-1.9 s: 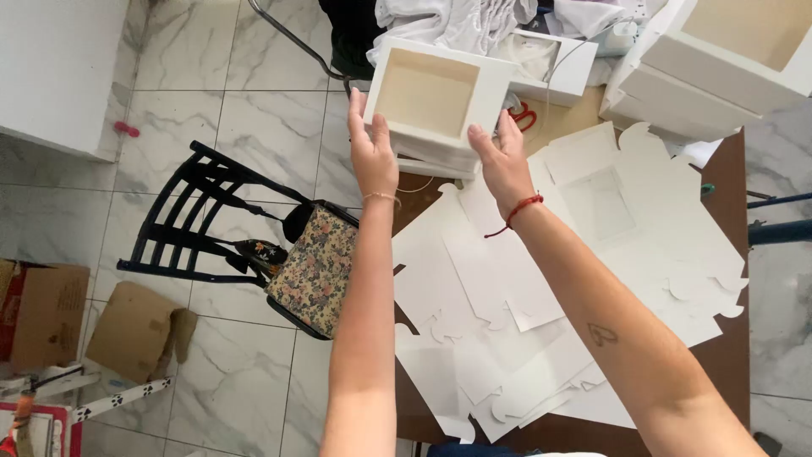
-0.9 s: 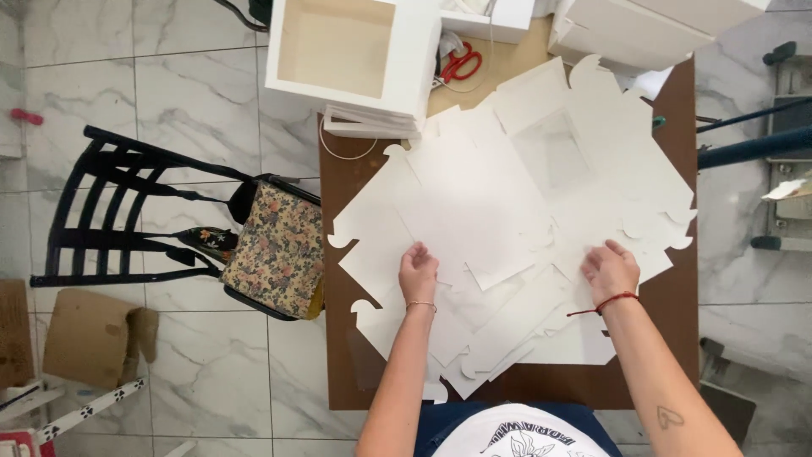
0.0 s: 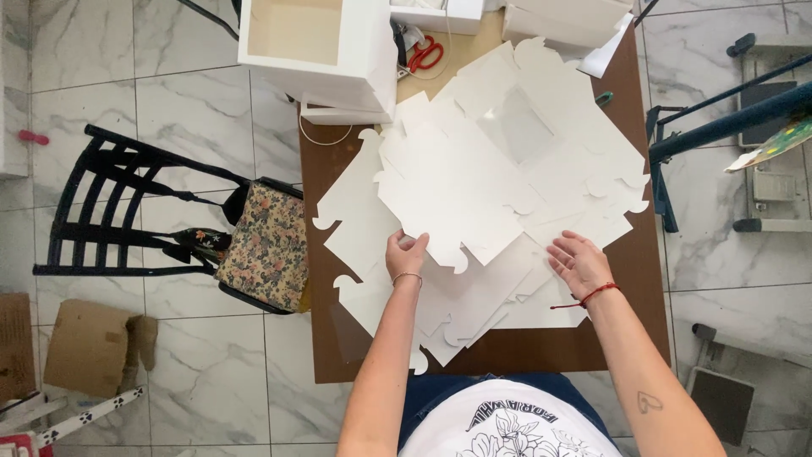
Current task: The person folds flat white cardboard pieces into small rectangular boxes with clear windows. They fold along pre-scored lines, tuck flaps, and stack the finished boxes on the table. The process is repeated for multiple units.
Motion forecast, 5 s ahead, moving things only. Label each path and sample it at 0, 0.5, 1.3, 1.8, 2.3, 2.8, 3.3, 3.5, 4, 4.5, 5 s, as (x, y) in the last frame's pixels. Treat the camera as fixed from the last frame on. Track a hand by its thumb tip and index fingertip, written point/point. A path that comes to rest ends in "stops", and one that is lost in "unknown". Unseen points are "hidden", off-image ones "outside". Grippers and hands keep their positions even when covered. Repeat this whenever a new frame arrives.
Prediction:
white cardboard box blank with clear window: (480, 161) (475, 190) (471, 233) (485, 233) (576, 318) (528, 248) (525, 238) stops
left hand: (429, 236)/(406, 233) (408, 250)/(398, 238) (413, 298)/(401, 287) (419, 291)/(413, 282) (347, 313)/(355, 318) (431, 167)/(443, 156) (448, 284)/(418, 268) (469, 305)/(455, 271) (470, 307)/(452, 272) (440, 293)/(439, 268) (441, 280)/(428, 268)
right hand: (562, 240)/(567, 233) (563, 278)/(565, 269) (543, 298)/(548, 281) (546, 305)/(550, 287) (697, 289)/(753, 236) (600, 318)/(602, 306) (562, 289)/(575, 280) (542, 295)/(561, 264) (511, 313)/(522, 277) (518, 292)/(515, 270) (582, 284)/(583, 278)

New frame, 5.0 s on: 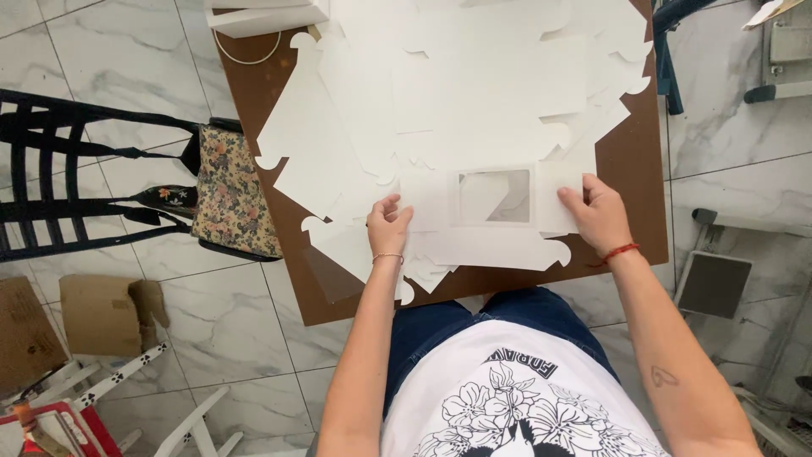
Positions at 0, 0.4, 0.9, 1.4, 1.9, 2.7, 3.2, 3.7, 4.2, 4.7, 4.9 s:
white cardboard box blank with clear window: (491, 147) (489, 152) (481, 153) (485, 160) (484, 158) (486, 158) (485, 151) (492, 146) (548, 162) (541, 166) (457, 144)
left hand: (411, 210)/(396, 199) (409, 223)/(401, 203) (484, 247)/(459, 202) (429, 271)/(406, 249) (458, 280)/(456, 249) (456, 270)/(465, 251) (450, 225)/(439, 227) (452, 214)/(438, 208) (539, 256)/(533, 244) (430, 210)/(391, 225) (394, 204)/(392, 212)
right hand: (569, 194)/(570, 186) (570, 201)/(573, 188) (481, 229)/(500, 190) (544, 266)/(554, 248) (500, 286)/(520, 246) (521, 270)/(513, 256) (529, 219)/(530, 214) (517, 239)/(526, 263) (588, 214)/(597, 199) (635, 112)/(678, 46) (596, 123)/(622, 85)

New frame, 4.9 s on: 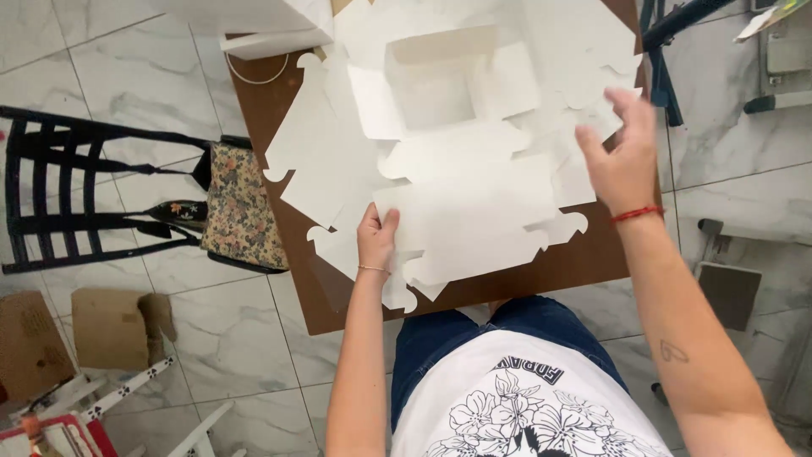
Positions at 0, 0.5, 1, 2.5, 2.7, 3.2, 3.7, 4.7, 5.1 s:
white cardboard box blank with clear window: (454, 152) (442, 156) (435, 152) (457, 163) (457, 164) (452, 160) stops
left hand: (395, 211)/(393, 218) (400, 223)/(378, 208) (467, 236)/(446, 198) (443, 279)/(447, 260) (444, 275)/(451, 264) (427, 252)/(435, 243) (434, 227)/(412, 194) (429, 194)/(416, 170) (468, 203)/(472, 200)
right hand: (584, 128)/(607, 92) (529, 201)/(543, 190) (496, 218)/(481, 203) (512, 286)/(498, 254) (519, 270)/(501, 256) (511, 248)/(497, 235) (497, 202)/(496, 185) (473, 187)/(471, 154) (562, 184)/(557, 179)

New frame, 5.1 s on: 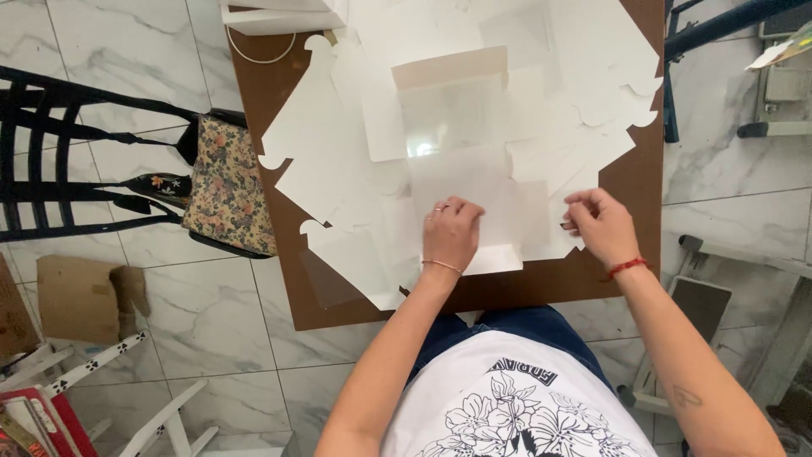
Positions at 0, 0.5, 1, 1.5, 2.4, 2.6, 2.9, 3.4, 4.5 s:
white cardboard box blank with clear window: (459, 165) (454, 173) (461, 169) (466, 166) (453, 167) (454, 164) (454, 157) (438, 196) (436, 255)
left hand: (474, 217)/(480, 215) (528, 237)/(522, 226) (512, 241)/(509, 223) (500, 242)/(511, 229) (422, 238)/(417, 226) (435, 237)/(430, 226) (448, 245)/(447, 237) (419, 279)/(424, 277) (485, 269)/(484, 269)
right hand: (573, 209)/(569, 203) (522, 279)/(528, 286) (519, 269)/(518, 259) (519, 239)/(522, 248) (438, 289)/(449, 293) (440, 278)/(450, 285) (443, 261)/(460, 261) (493, 229)/(500, 234) (475, 269)/(485, 248)

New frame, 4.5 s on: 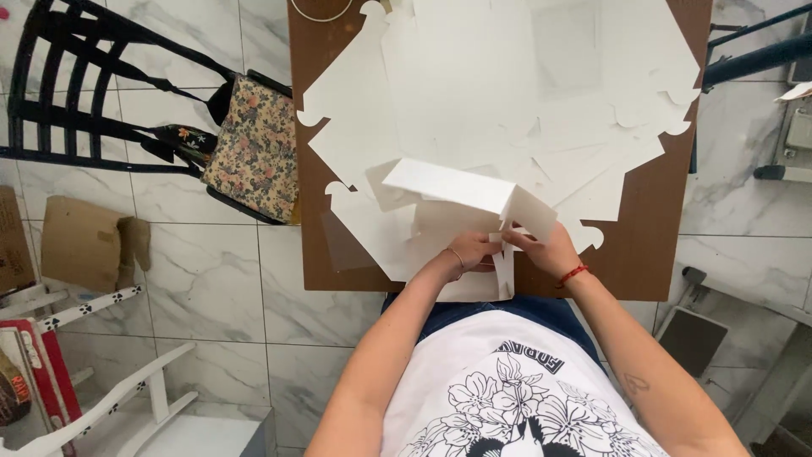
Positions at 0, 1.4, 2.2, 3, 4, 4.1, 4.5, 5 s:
white cardboard box blank with clear window: (459, 222) (469, 243) (469, 252) (476, 257) (459, 235) (460, 232) (468, 238) (470, 235)
left hand: (504, 244)/(502, 246) (512, 265)/(506, 262) (517, 262)/(502, 256) (497, 264)/(483, 267) (395, 266)/(391, 262) (395, 264)/(395, 263) (404, 261)/(400, 255) (407, 254)/(412, 248)
right hand: (500, 235)/(510, 219) (510, 261)/(520, 247) (510, 261)/(524, 260) (503, 266)/(526, 274) (434, 210)/(431, 214) (430, 209)/(427, 213) (430, 224)/(437, 227) (424, 214)/(429, 219)

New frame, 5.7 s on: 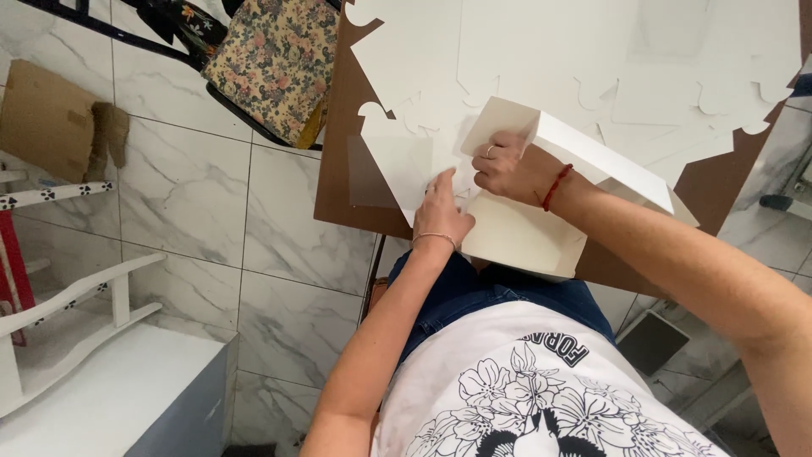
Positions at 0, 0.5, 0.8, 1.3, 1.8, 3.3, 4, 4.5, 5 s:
white cardboard box blank with clear window: (546, 201) (542, 197) (541, 197) (543, 190) (560, 202) (571, 191) (549, 185) stops
left hand: (464, 215)/(453, 172) (463, 196)/(466, 205) (467, 187)/(478, 199) (476, 182)/(471, 185) (511, 188)/(448, 122) (551, 159)/(536, 148) (667, 260)/(615, 204) (621, 223)/(618, 210) (613, 209)/(598, 224)
right hand: (481, 171)/(497, 179) (487, 159)/(501, 170) (481, 161)/(494, 169) (481, 159)/(485, 163) (573, 170)/(561, 140) (639, 227)/(646, 180) (636, 188)/(638, 185) (659, 168)/(651, 184) (650, 193)/(652, 176)

